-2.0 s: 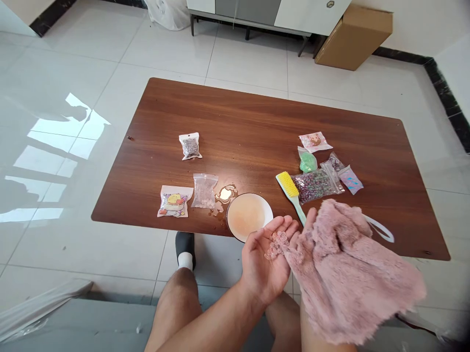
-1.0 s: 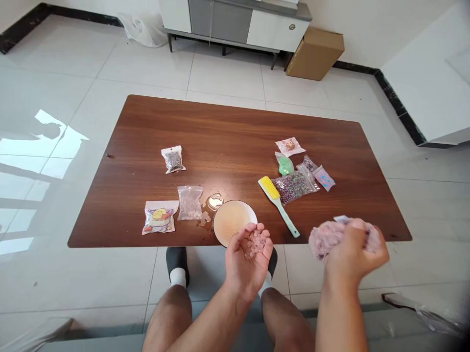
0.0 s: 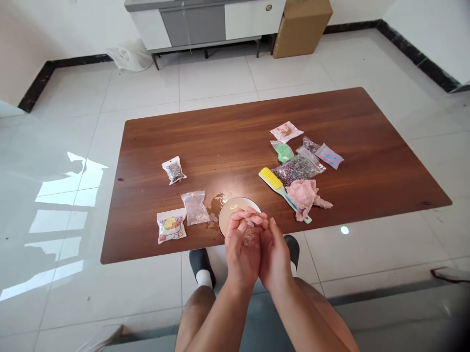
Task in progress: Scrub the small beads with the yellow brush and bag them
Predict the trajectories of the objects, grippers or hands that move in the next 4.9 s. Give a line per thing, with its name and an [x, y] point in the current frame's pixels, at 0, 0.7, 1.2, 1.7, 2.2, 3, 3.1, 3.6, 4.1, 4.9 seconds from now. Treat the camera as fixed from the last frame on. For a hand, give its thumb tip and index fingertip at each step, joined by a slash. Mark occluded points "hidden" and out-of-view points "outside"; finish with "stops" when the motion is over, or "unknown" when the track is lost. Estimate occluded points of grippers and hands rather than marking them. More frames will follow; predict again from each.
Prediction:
handful of small pink beads: [250, 238] [251, 236] [251, 235] [256, 230] [268, 225] [271, 230] [271, 228] [268, 227] [265, 226] [258, 224]
small clear zip bag: [195, 207] [195, 207] [195, 207] [192, 205] [196, 224] [245, 242] [245, 240] [205, 235] [209, 236] [235, 236]
left hand: [246, 222]/[247, 216] [284, 261]/[289, 228] [195, 217]/[184, 201] [194, 207]/[177, 197] [190, 220]/[189, 201] [243, 245]/[244, 235] [240, 242]/[242, 234] [194, 225]/[213, 210] [225, 244]/[218, 222] [248, 250]/[238, 228]

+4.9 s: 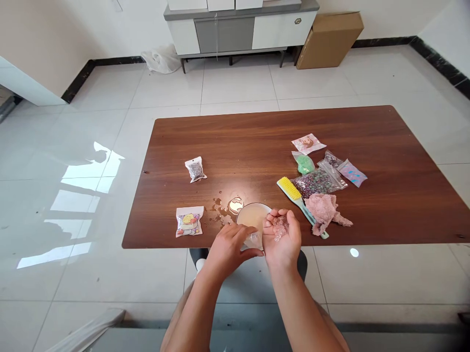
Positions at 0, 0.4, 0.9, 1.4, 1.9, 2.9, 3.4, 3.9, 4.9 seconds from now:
small clear zip bag: [253, 240] [257, 238] [257, 239] [257, 238] [256, 236] [257, 235] [255, 235] [254, 234] [212, 214]
left hand: [266, 255]/[256, 232] [269, 251]/[258, 231] [272, 253]/[260, 232] [270, 251]/[260, 231] [269, 247]/[258, 228] [269, 244]/[258, 225] [270, 244]/[257, 223] [268, 249]/[255, 222] [219, 215]/[209, 199]
right hand: [290, 210]/[283, 214] [293, 203]/[294, 224] [286, 204]/[281, 223] [280, 210]/[276, 205] [281, 216]/[278, 213] [281, 218]/[274, 210] [272, 221]/[272, 208] [293, 227]/[282, 205] [304, 212]/[301, 206]

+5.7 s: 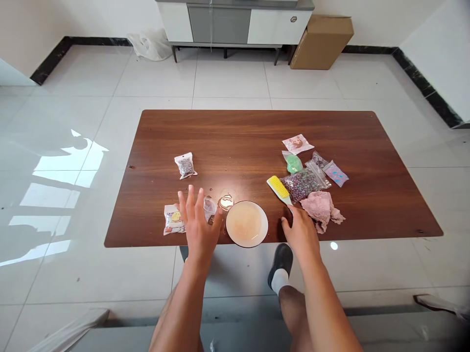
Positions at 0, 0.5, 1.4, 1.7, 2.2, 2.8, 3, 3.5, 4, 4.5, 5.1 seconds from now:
yellow-bristled scrub brush: [285, 198] [284, 197] [277, 199] [280, 199] [286, 200] [258, 219] [253, 226] [254, 221] [262, 224] [256, 229] [254, 228]
left hand: [219, 209]/[205, 189] [253, 229]/[259, 223] [251, 226]/[258, 228] [258, 217]/[259, 216] [242, 205]/[243, 206] [229, 203]/[247, 198] [224, 205]/[241, 200] [224, 203]/[241, 197] [236, 206]/[246, 199] [228, 206]/[244, 198] [232, 206]/[240, 196]
right hand: [286, 216]/[288, 205] [291, 218]/[292, 207] [288, 224]/[281, 219] [287, 224]/[279, 216] [289, 222]/[277, 213] [267, 247]/[254, 228] [264, 252]/[250, 233] [264, 248]/[253, 225] [264, 241]/[257, 219] [257, 248]/[248, 226] [257, 246]/[248, 225]

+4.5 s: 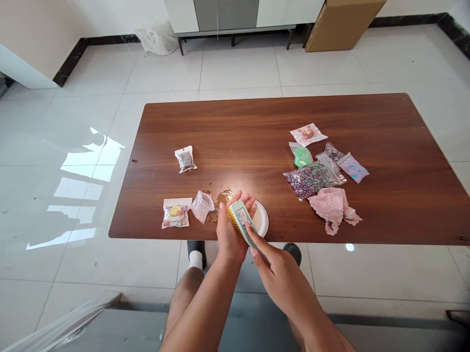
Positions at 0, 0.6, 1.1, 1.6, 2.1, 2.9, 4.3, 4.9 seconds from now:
left hand: [225, 201]/[241, 193] [229, 201]/[238, 191] [224, 200]/[243, 195] [222, 200]/[241, 196] [234, 205]/[234, 191] [219, 200]/[235, 188] [223, 199]/[236, 190] [230, 202]/[234, 197]

